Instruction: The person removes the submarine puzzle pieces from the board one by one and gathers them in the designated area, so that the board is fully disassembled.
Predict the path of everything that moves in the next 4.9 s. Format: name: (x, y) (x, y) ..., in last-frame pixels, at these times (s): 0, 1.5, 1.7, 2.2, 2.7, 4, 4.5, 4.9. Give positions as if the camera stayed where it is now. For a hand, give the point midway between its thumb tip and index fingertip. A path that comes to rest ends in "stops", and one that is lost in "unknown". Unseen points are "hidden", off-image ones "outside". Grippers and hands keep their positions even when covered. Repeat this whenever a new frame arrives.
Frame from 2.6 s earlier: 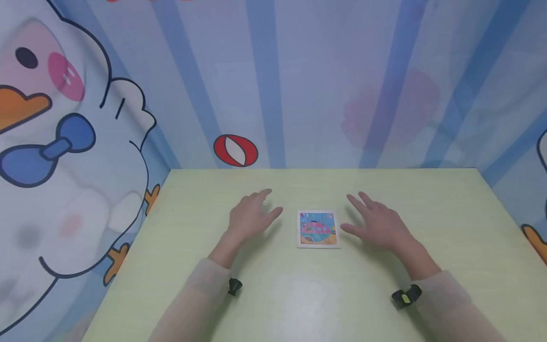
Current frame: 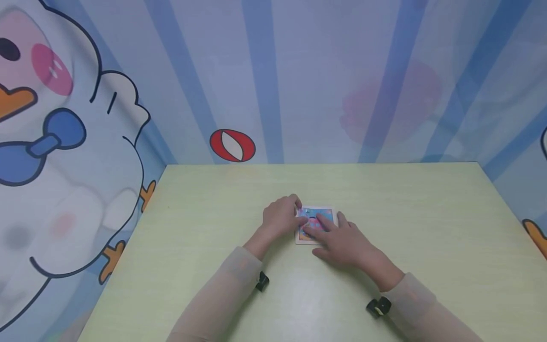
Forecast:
blue corner puzzle piece with purple spot: (303, 213) (255, 211) (249, 213) stops
left hand: (300, 210) (252, 204) (247, 205) (244, 206) (251, 203) (305, 209) (308, 211) (308, 213)

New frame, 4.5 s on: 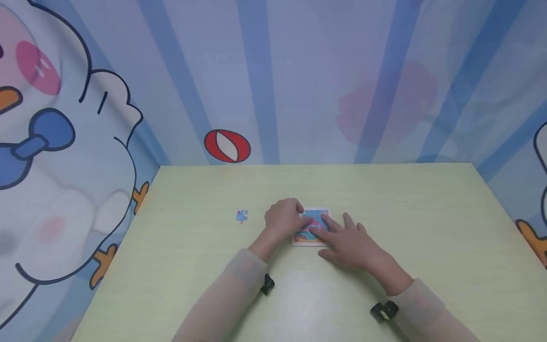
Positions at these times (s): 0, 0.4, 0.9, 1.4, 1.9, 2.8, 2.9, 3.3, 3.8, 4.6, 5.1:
blue edge puzzle piece with two tabs: (310, 214) (310, 214) (311, 213) (312, 212) (293, 211) (258, 212) stops
left hand: (303, 212) (304, 214) (303, 212) (301, 210) (284, 206) (252, 209) (252, 208) (253, 208) (254, 207) (286, 207) (308, 212)

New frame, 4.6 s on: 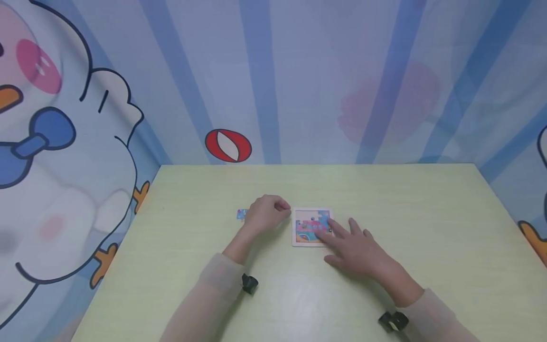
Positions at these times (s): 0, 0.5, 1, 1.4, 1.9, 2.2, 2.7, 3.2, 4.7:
light blue corner puzzle piece: (324, 216) (324, 216) (324, 216) (324, 216) (325, 215) (326, 214) (307, 211) (281, 210) (280, 215)
left hand: (287, 207) (309, 212) (315, 215) (316, 216) (317, 215) (317, 212) (300, 210) (276, 208) (274, 211)

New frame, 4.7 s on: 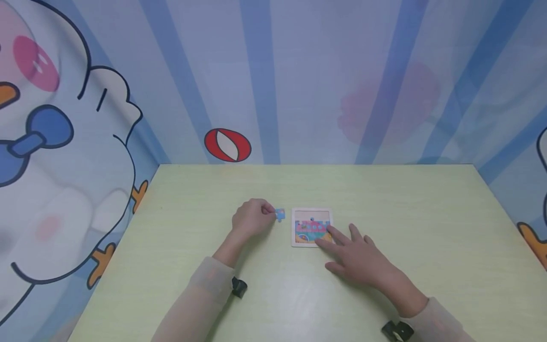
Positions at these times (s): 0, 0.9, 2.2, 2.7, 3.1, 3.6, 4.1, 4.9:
pink and blue submarine tail puzzle piece: (301, 226) (301, 226) (302, 225) (291, 220) (263, 222) (243, 231) stops
left hand: (273, 211) (296, 221) (296, 218) (285, 211) (259, 213) (240, 221) (236, 220) (268, 216)

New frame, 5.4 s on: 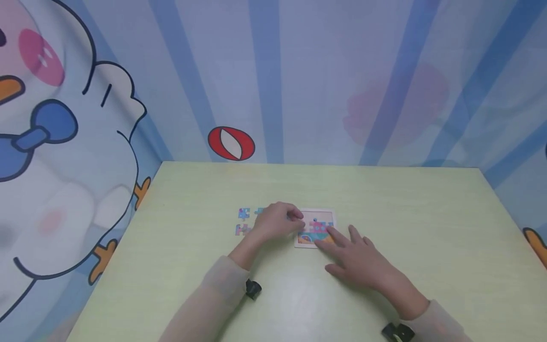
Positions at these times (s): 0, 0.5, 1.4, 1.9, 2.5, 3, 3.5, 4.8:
pink submarine body puzzle piece: (315, 226) (315, 226) (317, 225) (311, 223) (273, 224) (261, 227) stops
left hand: (300, 218) (309, 223) (309, 219) (304, 215) (270, 215) (258, 219) (259, 218) (317, 221)

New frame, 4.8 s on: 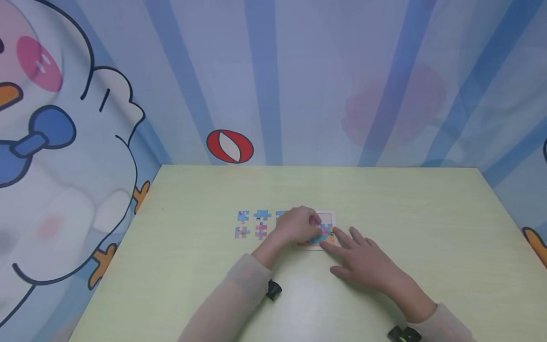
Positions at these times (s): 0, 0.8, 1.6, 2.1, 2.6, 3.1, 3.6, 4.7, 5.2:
blue and pink submarine nose puzzle piece: (327, 229) (328, 229) (303, 226) (282, 229) (280, 229) (282, 230) hidden hidden hidden
left hand: (317, 223) (319, 222) (296, 218) (276, 221) (274, 222) (276, 220) (287, 224) (298, 235) (298, 236)

